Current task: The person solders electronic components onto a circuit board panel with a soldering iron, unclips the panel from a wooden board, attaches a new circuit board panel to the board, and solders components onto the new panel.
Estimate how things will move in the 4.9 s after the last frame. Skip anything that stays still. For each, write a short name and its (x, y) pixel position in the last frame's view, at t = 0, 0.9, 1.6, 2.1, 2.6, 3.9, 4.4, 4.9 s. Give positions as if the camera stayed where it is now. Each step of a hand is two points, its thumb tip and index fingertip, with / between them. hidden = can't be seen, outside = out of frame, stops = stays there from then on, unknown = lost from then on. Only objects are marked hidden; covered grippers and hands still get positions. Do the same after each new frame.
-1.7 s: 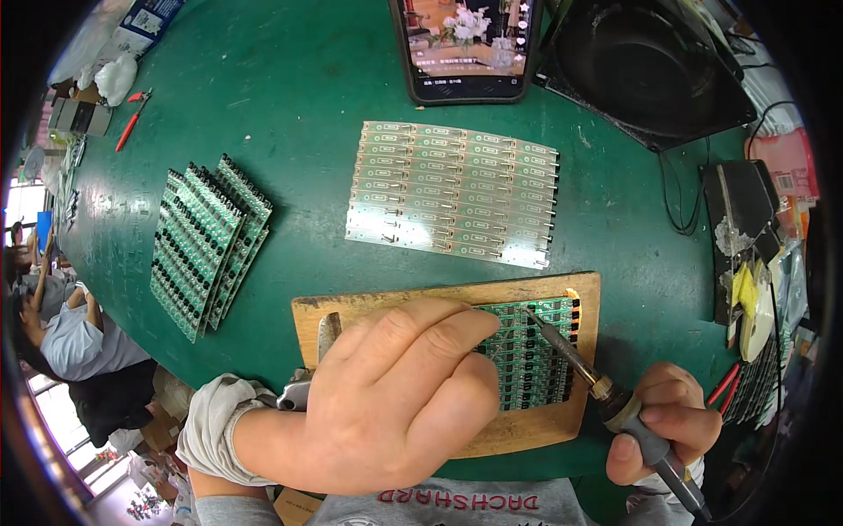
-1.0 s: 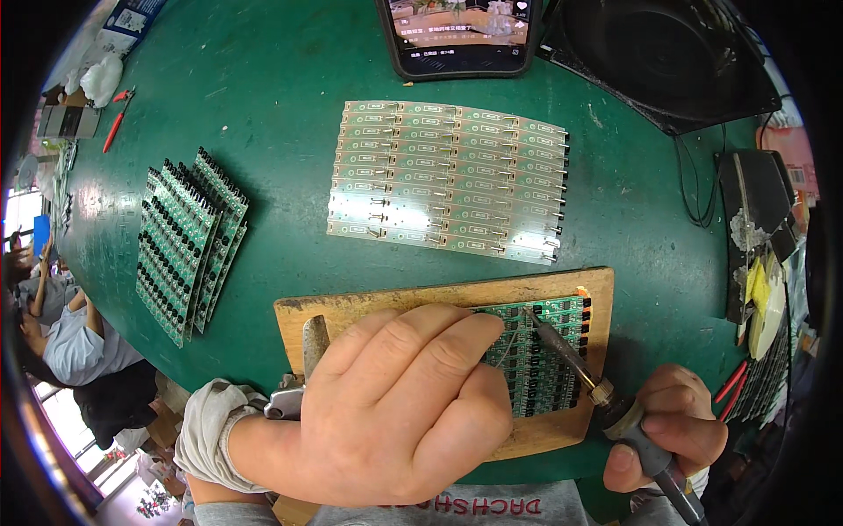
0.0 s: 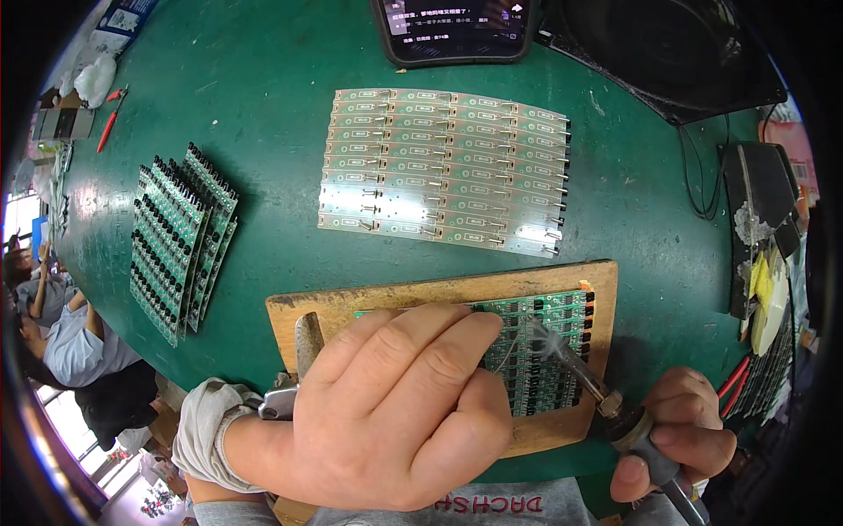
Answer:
soldering iron with gray handle: (624, 425) (622, 417) (623, 424) (620, 425) (627, 432) (618, 433) (623, 445) (616, 445)
thin solder wire: (510, 350) (511, 342) (512, 349) (509, 347) hidden (509, 361) (510, 367) (509, 370)
right hand: (590, 479)/(669, 436) (587, 471)/(664, 430) (588, 475)/(665, 436) (583, 477)/(663, 436) (593, 490)/(669, 447) (580, 488)/(658, 445) (600, 491)/(657, 458) (597, 494)/(650, 452)

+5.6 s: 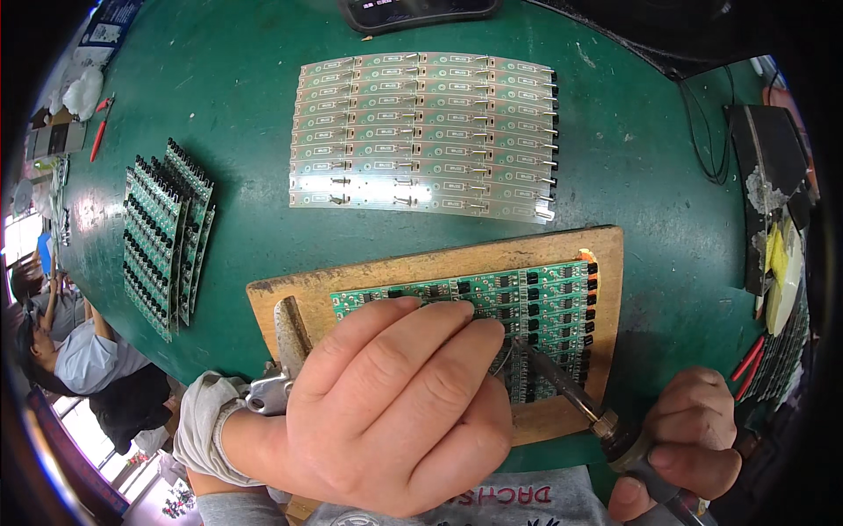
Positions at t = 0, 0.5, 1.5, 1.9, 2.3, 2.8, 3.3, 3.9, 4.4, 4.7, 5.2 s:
soldering iron with gray handle: (623, 443) (628, 452) (623, 451) (618, 456) (628, 459) (620, 452) (641, 445) hidden (657, 457) (617, 469) (607, 464)
thin solder wire: (506, 359) (503, 361) (504, 365) (508, 366) (506, 370) (509, 360) (490, 386) (464, 382) (487, 376) (505, 383) (498, 379)
left hand: (468, 397)/(468, 382) (466, 403)/(468, 385) (471, 398)/(473, 383) (478, 397)/(477, 383) (466, 404)/(467, 386) (469, 396)/(478, 371) (413, 419)/(454, 401) (412, 394)/(434, 393) (442, 404)/(451, 411) (442, 400)/(453, 407) (441, 405)/(460, 400)
right hand: (593, 493)/(665, 459) (620, 499)/(666, 461) (608, 498)/(646, 468) (605, 505)/(661, 472) (604, 503)/(665, 480) (592, 505)/(662, 465) (612, 495)/(682, 456) unknown

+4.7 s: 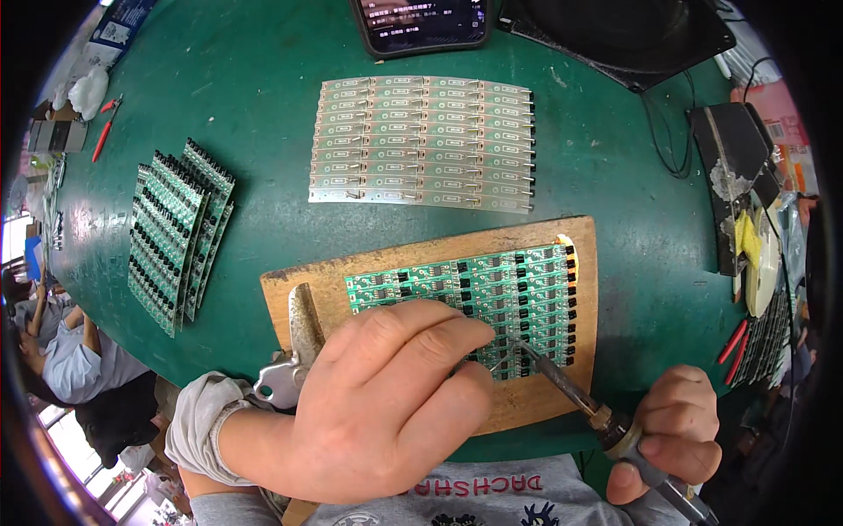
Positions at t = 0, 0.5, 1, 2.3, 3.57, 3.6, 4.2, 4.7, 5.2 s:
soldering iron with gray handle: (616, 434) (605, 431) (603, 431) (601, 446) (607, 452) (605, 451) (606, 457) (600, 457) (616, 443)
thin solder wire: (502, 360) (495, 357) (497, 359) (499, 371) (503, 377) (503, 378) (504, 385) (506, 381) (476, 400)
left hand: (444, 384)/(457, 381) (444, 388)/(464, 374) (446, 389)/(466, 373) (463, 397)/(471, 381) (468, 406)/(475, 390) (470, 404)/(476, 389) (474, 413)/(479, 402) (472, 410)/(482, 392) (439, 417)/(438, 408)
right hand: (598, 478)/(659, 446) (581, 478)/(645, 443) (576, 479)/(640, 446) (595, 484)/(637, 460) (596, 494)/(639, 467) (593, 492)/(640, 466) (592, 500)/(635, 472) (590, 484)/(633, 470) (598, 496)/(653, 457)

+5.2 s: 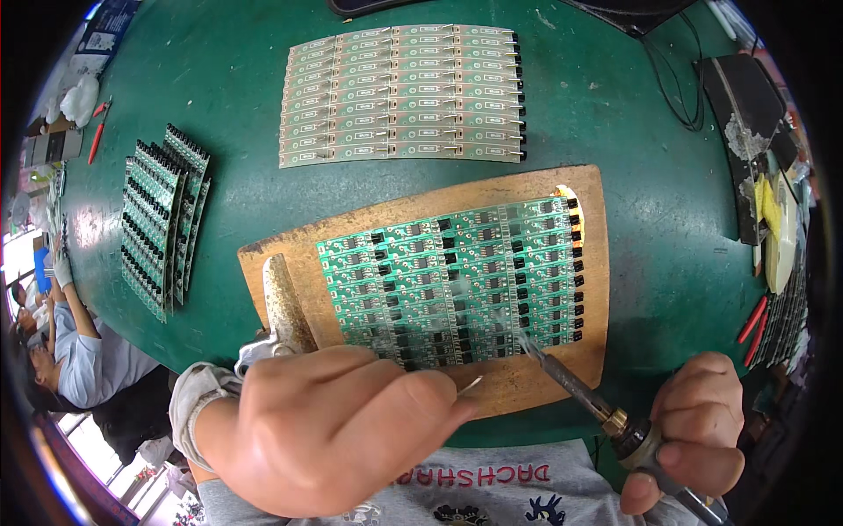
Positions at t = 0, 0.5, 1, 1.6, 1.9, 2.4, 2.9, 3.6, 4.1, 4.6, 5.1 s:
soldering iron with gray handle: (632, 439) (648, 421) (643, 403) (616, 382) (590, 370) (584, 365) (596, 380) (593, 383) (585, 382) (599, 398) (587, 390)
thin solder wire: (470, 385) (449, 341) (418, 275) (410, 247) (410, 241) (409, 241) (415, 243) (416, 255) (424, 260) (428, 264) (436, 270)
left hand: (429, 403)/(423, 395) (343, 379)/(381, 335) (352, 304)/(350, 298) (366, 271)/(349, 279) (369, 272)/(355, 275) (366, 274)/(354, 274) (367, 278)/(355, 279) (365, 286)/(355, 283) (374, 292)/(366, 289) (379, 294)/(369, 289) (395, 303)/(380, 294)
right hand: (608, 500)/(673, 458) (619, 486)/(690, 433) (607, 482)/(699, 411) (569, 458)/(675, 396) (550, 441)/(652, 388) (544, 440)/(646, 383) (550, 447)/(657, 395) (558, 450)/(661, 400) (542, 454)/(641, 398) (558, 471)/(661, 415) (545, 471)/(652, 409)

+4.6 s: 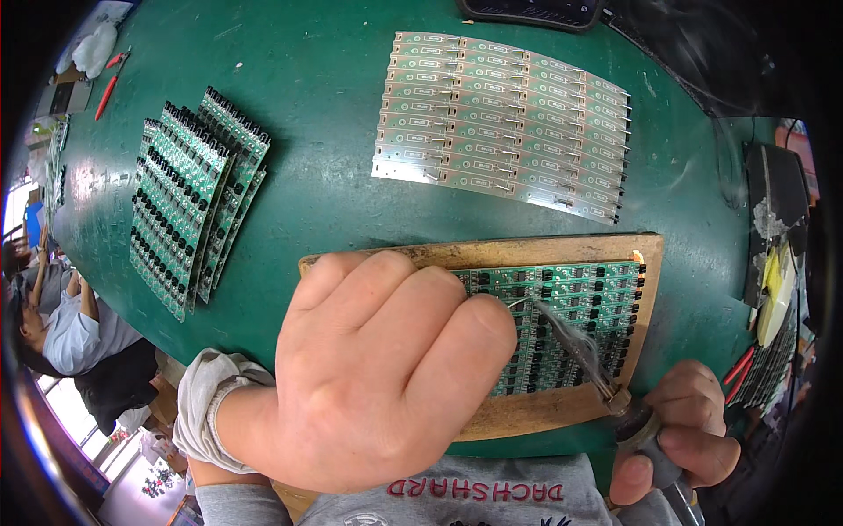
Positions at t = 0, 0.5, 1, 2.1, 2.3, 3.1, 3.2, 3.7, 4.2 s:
soldering iron with gray handle: (634, 422) (628, 416) (629, 429) (623, 428) (621, 429) (625, 432) (623, 433) (614, 441) (618, 434)
thin solder wire: (518, 301) (521, 306) (525, 323) (527, 325) hidden hidden hidden hidden hidden
left hand: (459, 319)/(465, 321) (471, 328)/(473, 325) (473, 339)/(478, 337) (469, 347)/(481, 340) (470, 348)/(481, 341) (470, 356)/(489, 346) (470, 357)/(489, 344) (471, 362)/(492, 349) (469, 349)/(478, 345)
right hand: (599, 477)/(675, 437) (591, 476)/(672, 433) (602, 485)/(673, 445) (595, 483)/(664, 443) (596, 485)/(664, 447) (604, 492)/(672, 450) (597, 493)/(668, 450) (589, 494)/(657, 457) (589, 484)/(660, 445)

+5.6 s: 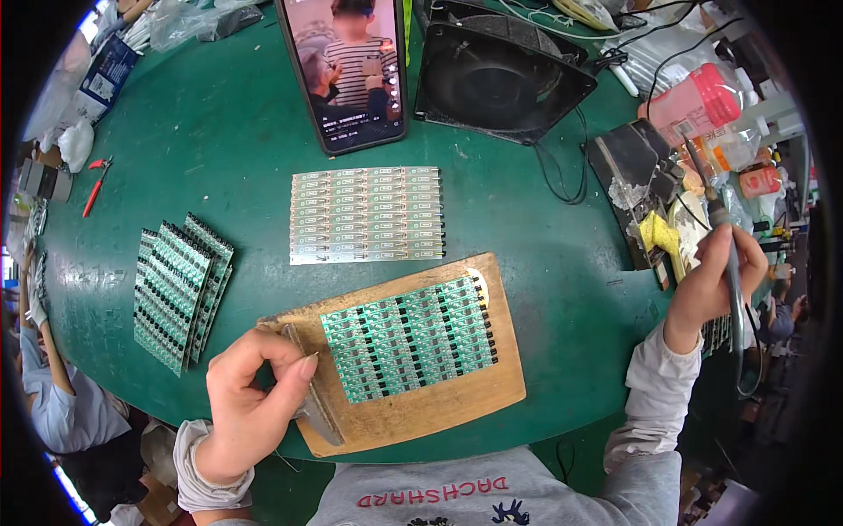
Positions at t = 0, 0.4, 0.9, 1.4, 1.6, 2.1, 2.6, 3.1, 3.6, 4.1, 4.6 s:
soldering iron with gray handle: (721, 221) (698, 211) (575, 364) (519, 410) (516, 413) (509, 413) (510, 415) (505, 413) (514, 419) stops
left hand: (310, 360)/(293, 366) (297, 388)/(288, 390) (374, 384)/(382, 369) (381, 376)/(384, 368) stops
right hand: (717, 223)/(728, 227) (700, 214)/(710, 217) (561, 405)/(617, 367) (504, 453)/(548, 417) (501, 457)/(546, 420) (492, 464)/(534, 419) (489, 470)/(538, 423) (485, 469)/(535, 420) (494, 470)/(543, 423) (494, 472)/(537, 425) (499, 475)/(547, 428)

